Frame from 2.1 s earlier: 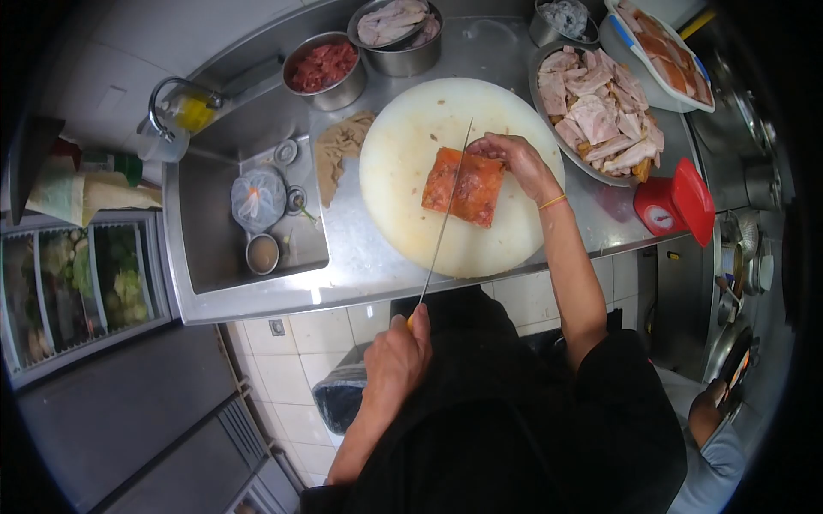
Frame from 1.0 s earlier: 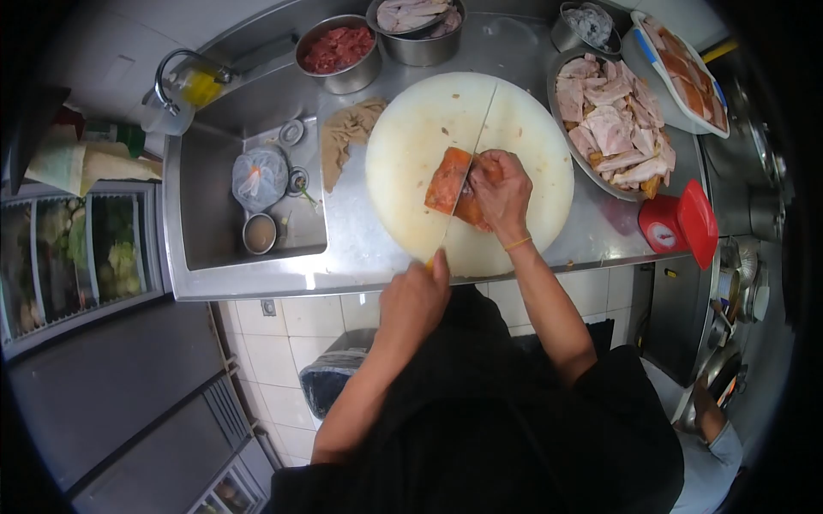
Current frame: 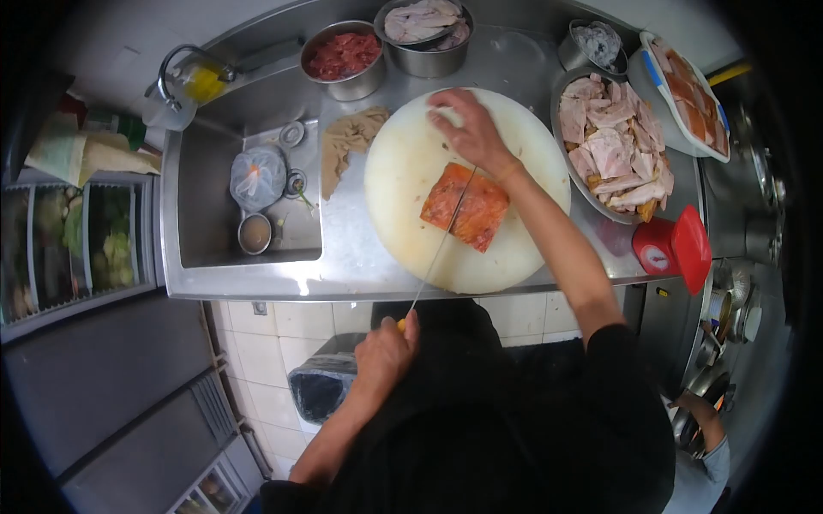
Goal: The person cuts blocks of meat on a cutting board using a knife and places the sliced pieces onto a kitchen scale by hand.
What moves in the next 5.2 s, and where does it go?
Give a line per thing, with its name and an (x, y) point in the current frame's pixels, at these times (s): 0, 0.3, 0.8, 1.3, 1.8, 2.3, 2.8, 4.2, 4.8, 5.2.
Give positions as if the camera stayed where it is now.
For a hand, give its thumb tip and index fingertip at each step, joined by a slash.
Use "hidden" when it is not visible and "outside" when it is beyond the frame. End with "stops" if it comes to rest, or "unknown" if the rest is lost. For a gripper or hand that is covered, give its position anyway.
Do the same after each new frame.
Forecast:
long knife with yellow handle: (446, 235) (445, 238) (443, 248) (444, 237) (428, 230) (422, 227) (424, 213) (430, 226) (432, 256) (446, 259)
large orange-skinned pork block: (468, 208) (468, 208) (468, 208) (468, 208) (467, 217) (515, 206) (694, 243) (555, 221) (478, 220) (477, 218)
left hand: (413, 316)/(394, 337) (413, 316)/(394, 337) (419, 306)/(402, 327) (413, 312)/(393, 333) (393, 293)/(372, 310) (375, 300)/(357, 318) (378, 283)/(366, 302) (382, 298)/(372, 322) (384, 340)/(375, 359) (398, 341)/(382, 359)
right hand: (437, 120)/(437, 113) (417, 133)/(418, 133) (422, 132)/(420, 126) (472, 180)/(459, 155) (480, 237)/(465, 196) (523, 234)/(542, 197) (695, 260)/(707, 242) (570, 224)/(567, 191) (485, 214)/(498, 188) (479, 215)/(494, 190)

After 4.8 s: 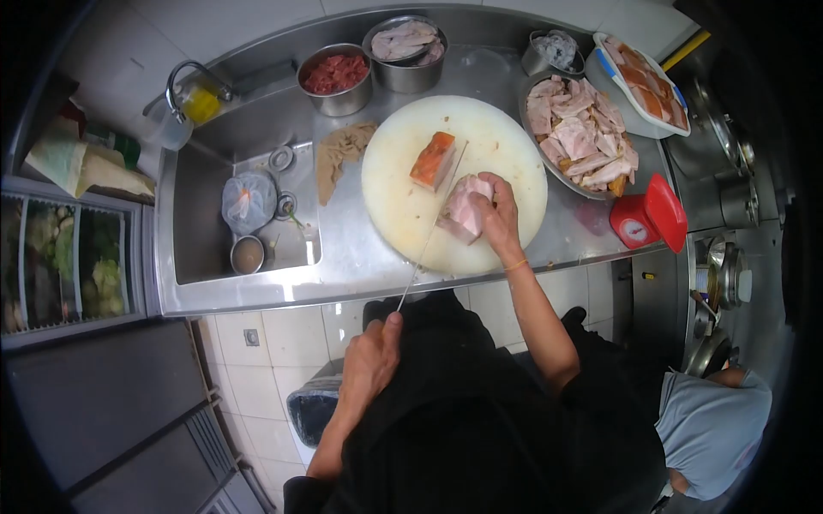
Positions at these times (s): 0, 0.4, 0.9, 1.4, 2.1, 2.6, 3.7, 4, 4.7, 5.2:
long knife with yellow handle: (432, 231) (445, 231) (447, 232) (460, 202) (446, 225) (429, 257) (430, 239) (433, 238) (380, 236) (408, 209)
large orange-skinned pork block: (467, 208) (465, 207) (464, 208) (465, 207) (464, 209) (459, 216) (459, 216) (459, 216) (466, 193) (593, 172)
thin pork trimming slice: hidden hidden hidden (449, 200) (449, 200) (439, 200) (613, 112) stops
left hand: (395, 314)/(386, 341) (410, 310)/(394, 336) (411, 316)/(395, 341) (430, 270)/(412, 298) (422, 290)/(403, 312) (403, 312)/(386, 339) (407, 306)/(403, 332) (404, 312)/(394, 342) (363, 325)/(372, 350) (379, 294)/(383, 321)
right hand: (473, 197)/(481, 175) (468, 198)/(479, 175) (468, 199)/(479, 176) (468, 200)/(477, 176) (462, 200)/(470, 169) (449, 205)/(442, 190) (605, 120)/(605, 102) (574, 160)/(569, 124) (475, 208)/(477, 181) (587, 188)/(597, 168)

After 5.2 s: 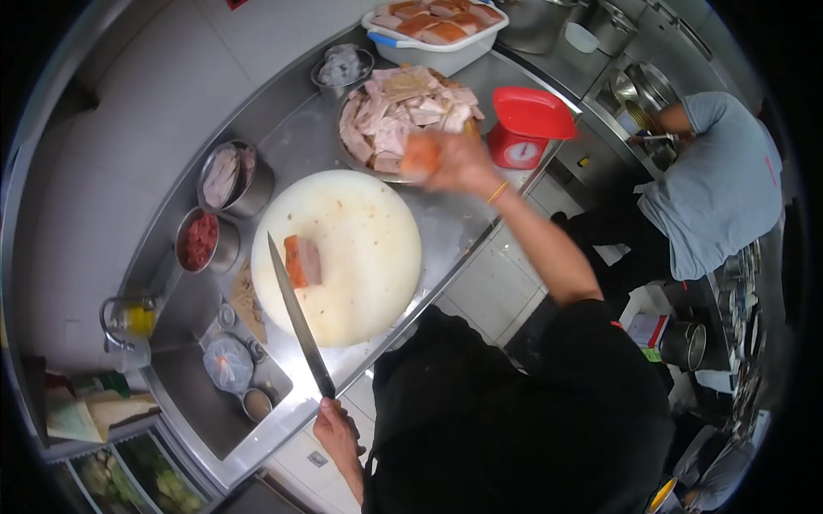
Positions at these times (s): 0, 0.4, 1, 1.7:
long knife with yellow handle: (298, 321) (313, 299) (344, 289) (327, 301)
large orange-skinned pork block: (422, 155) (525, 105) stops
left hand: (321, 398)/(344, 411) (329, 380)/(349, 397) (353, 367)/(370, 387) (330, 383)/(344, 398)
right hand: (423, 178)/(419, 150) (529, 120)/(526, 91) (521, 113)/(528, 84) (527, 126)/(533, 97)

